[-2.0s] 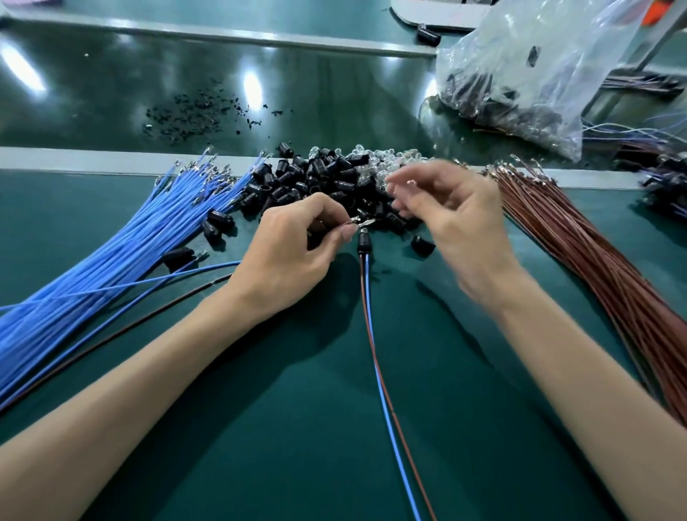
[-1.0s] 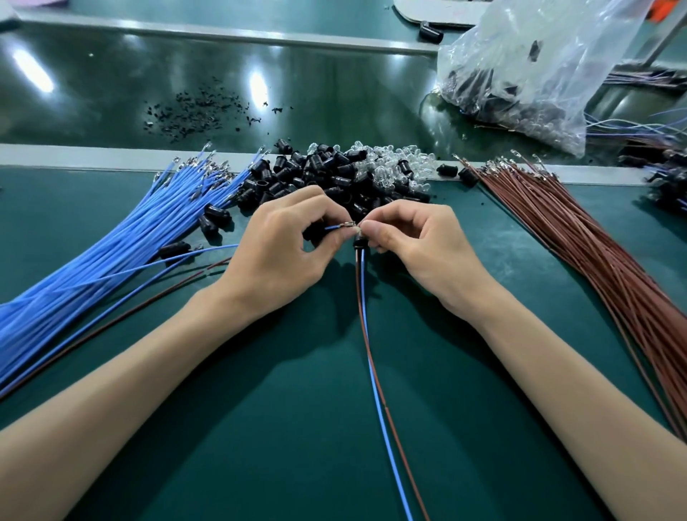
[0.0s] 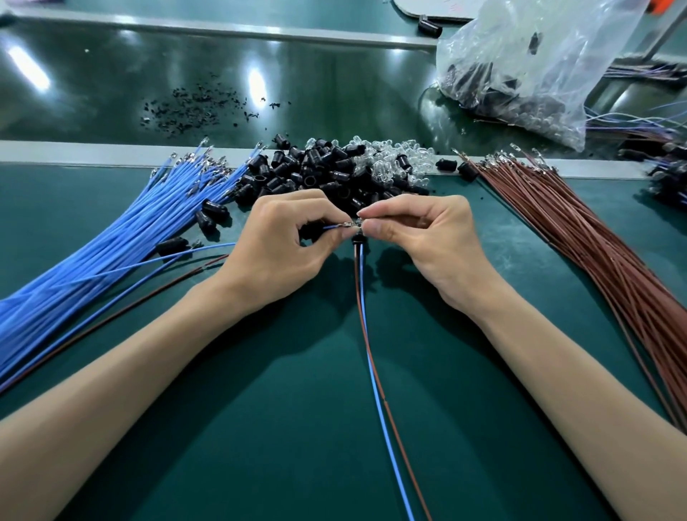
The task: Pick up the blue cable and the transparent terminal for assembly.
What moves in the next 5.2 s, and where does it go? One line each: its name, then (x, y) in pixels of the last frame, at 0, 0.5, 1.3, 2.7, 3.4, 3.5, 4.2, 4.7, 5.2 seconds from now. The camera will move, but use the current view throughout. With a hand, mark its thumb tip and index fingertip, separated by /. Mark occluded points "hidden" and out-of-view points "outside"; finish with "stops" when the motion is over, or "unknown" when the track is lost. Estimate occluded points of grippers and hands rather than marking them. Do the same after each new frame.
black socket with blue and brown wires: (209, 247) (203, 254) (176, 268) (246, 294) (247, 297) (247, 298) (257, 269) (245, 262) (217, 280)
small transparent terminal: (359, 222) (355, 221) (356, 206) (347, 226) (346, 222) (347, 224) (353, 214) (366, 205) (371, 213)
left hand: (352, 225)/(350, 227) (354, 226)/(353, 229) (355, 207)/(350, 211) (352, 240)/(349, 245) (348, 234)/(351, 241) (349, 237)/(351, 241) (355, 209)/(353, 233) (337, 217)/(328, 248) (352, 214)/(341, 249)
right hand: (358, 229)/(362, 212) (362, 221)/(356, 216) (356, 216)/(359, 190) (345, 234)/(343, 214) (347, 232)/(351, 196) (346, 234)/(350, 196) (355, 216)/(356, 196) (366, 209)/(367, 195) (341, 244)/(343, 197)

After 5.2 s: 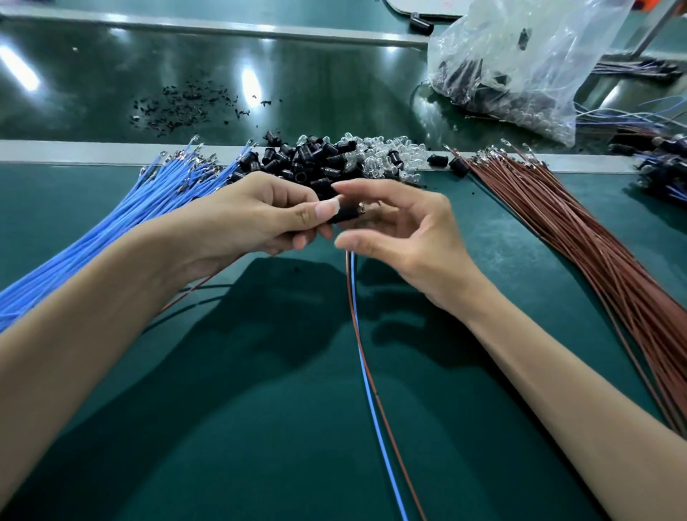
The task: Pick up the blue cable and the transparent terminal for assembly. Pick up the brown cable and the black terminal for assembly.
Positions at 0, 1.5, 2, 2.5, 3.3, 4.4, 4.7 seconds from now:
black socket with blue and brown wires: (209, 277) (449, 305) (378, 350) stops
black terminal socket: hidden hidden hidden (298, 209) (280, 183) (361, 183) (346, 177)
brown cable: hidden hidden hidden hidden (550, 242) (344, 157) (322, 148)
right hand: (334, 239)/(335, 192) (390, 164)/(394, 151) (342, 221)/(345, 185) (518, 208)/(528, 197) (533, 217)/(544, 213) (413, 130)/(401, 171) (319, 246)/(323, 258)

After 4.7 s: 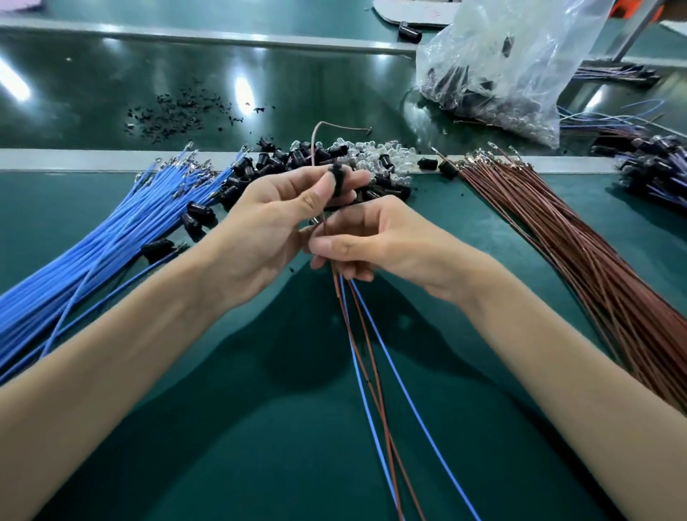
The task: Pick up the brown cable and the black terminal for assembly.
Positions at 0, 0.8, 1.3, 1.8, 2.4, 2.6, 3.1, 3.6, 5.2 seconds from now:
black terminal socket: (337, 178) (331, 202) (335, 195) (342, 213) (340, 222) (338, 218) (341, 235) (344, 254) (343, 258)
brown cable: (313, 150) (411, 161) (425, 157) (418, 155) (417, 175) (410, 161) (403, 166) (353, 197) (296, 358)
left hand: (333, 183)/(363, 185) (332, 206)/(331, 193) (329, 199)/(327, 196) (348, 224)/(354, 202) (353, 229)/(357, 218) (352, 223)/(355, 220) (361, 231)/(359, 234) (364, 232)/(356, 254) (365, 236)/(355, 251)
right hand: (312, 245)/(316, 257) (364, 184)/(364, 182) (378, 171)/(378, 174) (350, 191)/(352, 192) (362, 184)/(373, 199) (387, 164)/(382, 178) (384, 171)/(384, 184) (347, 196)/(342, 214) (356, 204)/(371, 237)

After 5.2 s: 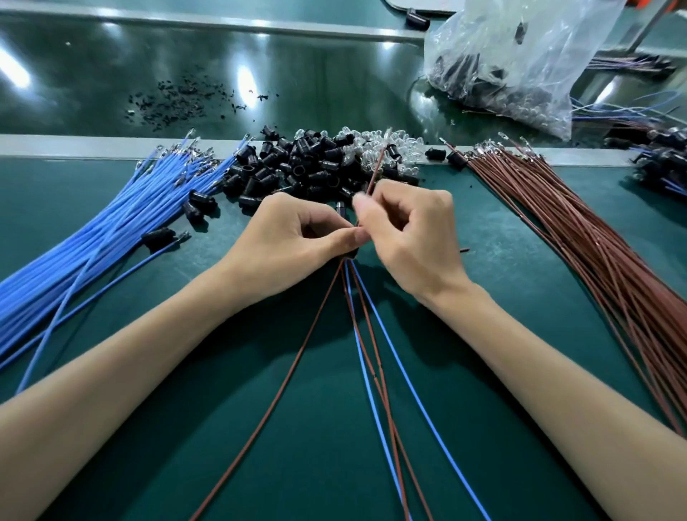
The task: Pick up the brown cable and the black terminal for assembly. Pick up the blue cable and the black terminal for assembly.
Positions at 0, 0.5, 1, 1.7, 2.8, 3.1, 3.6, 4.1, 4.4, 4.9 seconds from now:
black terminal socket: (350, 250) hidden hidden hidden hidden hidden hidden hidden hidden (346, 219)
brown cable: (301, 352) (295, 352) (289, 352) (243, 338) (266, 332) (264, 338) (262, 337) (259, 340) (256, 342) (250, 339)
blue cable: (94, 295) (129, 293) (159, 290) (298, 265) (452, 158) (486, 158) (501, 147) (501, 160) (500, 160) (506, 172)

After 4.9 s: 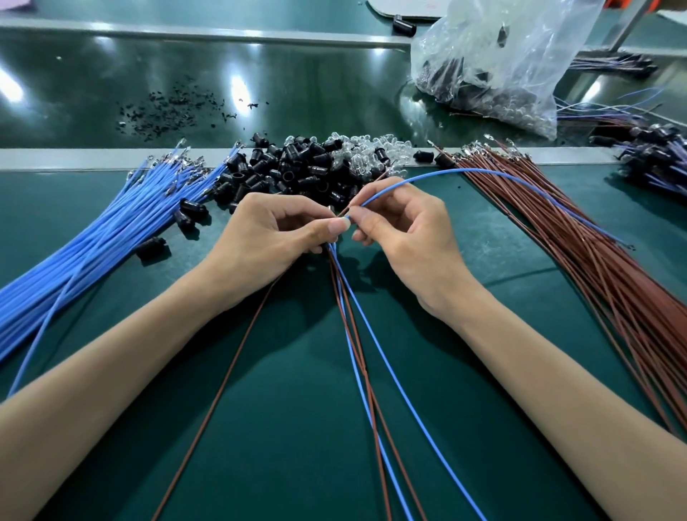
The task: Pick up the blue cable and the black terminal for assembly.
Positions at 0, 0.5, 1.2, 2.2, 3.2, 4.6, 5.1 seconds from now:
brown cable: (243, 344) (238, 346) (238, 343) (236, 341) (233, 341) (226, 340) (217, 341)
blue cable: (488, 172) (490, 172) (495, 169) (499, 173) (499, 177) (504, 186) (505, 186)
right hand: (348, 211)/(352, 207) (356, 209)/(358, 206) stops

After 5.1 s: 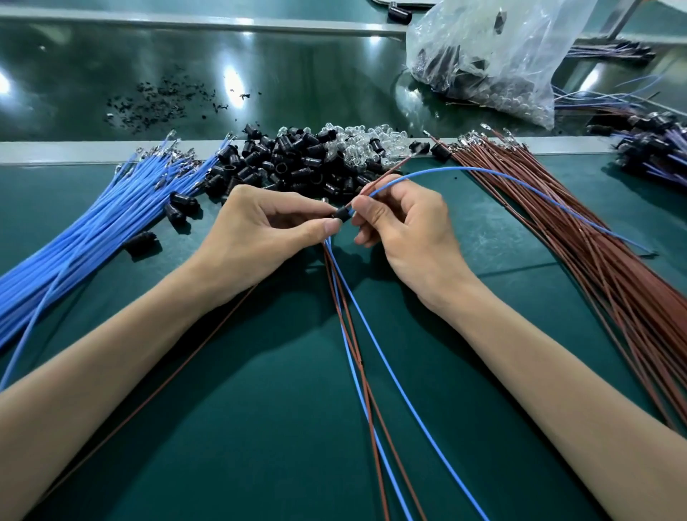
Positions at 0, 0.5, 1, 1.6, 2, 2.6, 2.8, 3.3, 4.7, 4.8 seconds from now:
black terminal socket: (341, 214) (338, 208) (343, 211) (349, 225) (347, 222) (349, 230) (348, 220) (353, 239) (349, 226) (347, 233)
brown cable: (209, 337) (205, 337) (209, 338) (282, 341) (273, 336) (270, 336) (259, 330) (257, 330) (224, 341) (223, 341)
blue cable: (502, 175) (495, 179) (463, 172) (401, 183) (367, 196) (334, 252) (298, 287) (279, 318) (232, 356) (231, 356)
left hand: (338, 224)/(341, 209) (335, 217)/(339, 201) (346, 217)/(345, 212) (352, 234)/(349, 230) (341, 229)/(346, 226) (345, 237)/(348, 233) (342, 227)/(348, 224) (347, 247)/(348, 239) (342, 231)/(351, 220) (350, 226)/(356, 220)
right hand: (351, 198)/(356, 209) (358, 182)/(363, 193) (401, 158)/(401, 186) (395, 160)/(398, 188) (380, 164)/(382, 188) (382, 175)/(391, 188) (359, 191)/(363, 216) (421, 158)/(425, 167) (352, 204)/(354, 204) (342, 212)/(347, 212)

